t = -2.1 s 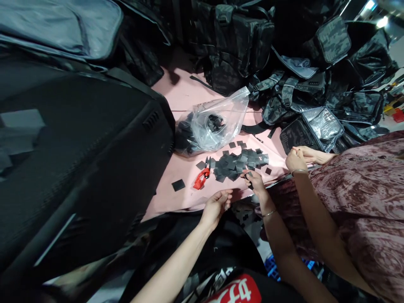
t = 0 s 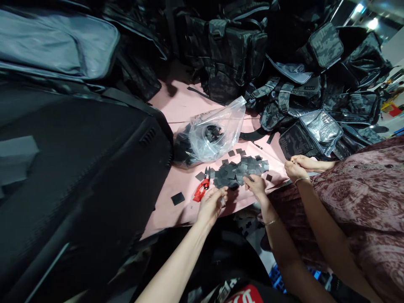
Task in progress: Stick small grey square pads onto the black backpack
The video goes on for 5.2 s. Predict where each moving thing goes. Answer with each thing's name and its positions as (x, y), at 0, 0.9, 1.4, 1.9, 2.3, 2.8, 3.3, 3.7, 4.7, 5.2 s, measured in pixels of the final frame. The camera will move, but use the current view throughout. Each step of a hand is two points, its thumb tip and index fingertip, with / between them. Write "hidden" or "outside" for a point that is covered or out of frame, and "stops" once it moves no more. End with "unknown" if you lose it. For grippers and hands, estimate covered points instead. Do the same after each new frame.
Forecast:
small grey square pad: hidden hidden hidden hidden hidden (245, 219) (245, 218) (242, 217) (242, 208) (246, 199)
left hand: (225, 190)/(220, 195) (239, 184)/(237, 185) (236, 196)/(234, 200) (225, 207)/(223, 207) (225, 212)/(227, 210) (241, 222)/(243, 224) (247, 223)/(243, 221) (240, 220)/(239, 227) (239, 214)/(239, 208) (218, 223)/(215, 233)

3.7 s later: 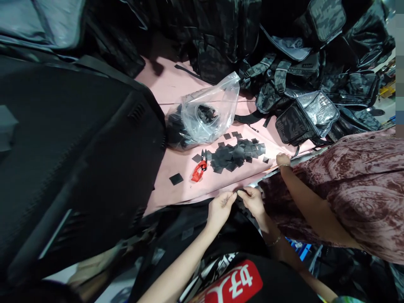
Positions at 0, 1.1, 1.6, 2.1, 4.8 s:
small grey square pad: (239, 193) (238, 185) (242, 177) (244, 181) (185, 215)
left hand: (236, 196)/(236, 202) (235, 191)/(235, 186) (215, 197)/(213, 206) (220, 207)/(208, 219) (156, 251)/(164, 241)
right hand: (239, 191)/(240, 198) (238, 183)/(241, 191) (238, 174)/(237, 177) (243, 174)/(241, 169) (180, 216)/(184, 209)

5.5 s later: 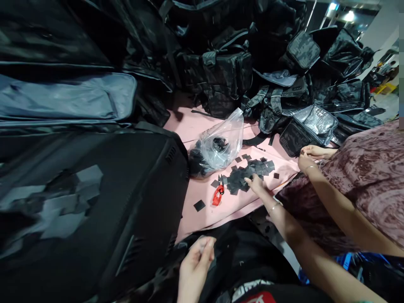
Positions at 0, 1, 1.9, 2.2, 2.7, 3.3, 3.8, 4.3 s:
small grey square pad: hidden (238, 198) (220, 231) (233, 233) (248, 181) hidden hidden hidden
left hand: (213, 242)/(213, 245) (198, 239)/(198, 247) (221, 233)/(216, 229) (203, 242)/(207, 246) (157, 290)/(160, 293) (202, 247)/(205, 241) (214, 240)/(215, 239) (201, 241)/(205, 245)
right hand: (243, 179)/(245, 177) (237, 195)/(239, 197) (218, 222)/(223, 237) (225, 220)/(221, 231) (247, 179)/(245, 188) (227, 212)/(226, 214) (213, 236)/(224, 246) (248, 174)/(248, 185)

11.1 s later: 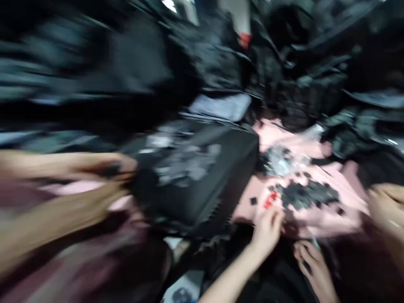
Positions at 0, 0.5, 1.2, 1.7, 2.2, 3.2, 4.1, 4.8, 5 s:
small stack of grey square pads: (306, 265) (316, 260) (313, 275) (315, 272) (307, 248) (295, 265) (328, 280) (302, 274) (306, 275)
left hand: (282, 217)/(283, 224) (302, 194)/(299, 190) (300, 254)/(301, 254) (273, 253)/(272, 251) unknown
right hand: (296, 242)/(293, 245) (313, 242)/(307, 242) (310, 253)/(301, 251) (312, 254)/(303, 250) (306, 245)/(309, 263) (295, 260)/(302, 280) (321, 253)/(321, 269) (298, 258)/(288, 263) (299, 259)/(294, 262)

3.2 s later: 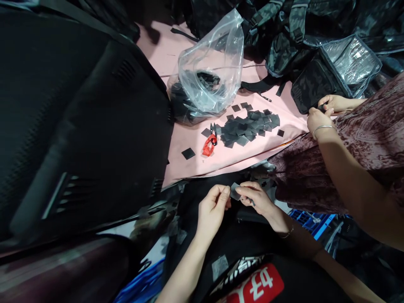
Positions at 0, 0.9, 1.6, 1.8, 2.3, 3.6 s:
small stack of grey square pads: (237, 193) (266, 189) (243, 197) (248, 195) (241, 189) (246, 182)
left hand: (228, 190)/(229, 199) (234, 139)/(234, 145) (221, 184)/(224, 191) (220, 188)/(222, 185) (233, 191)/(235, 191) (239, 200)/(236, 198)
right hand: (236, 190)/(246, 199) (260, 173)/(262, 184) (237, 188)/(231, 194) (240, 187)/(237, 191) (238, 185)/(241, 196) (238, 174)/(241, 190)

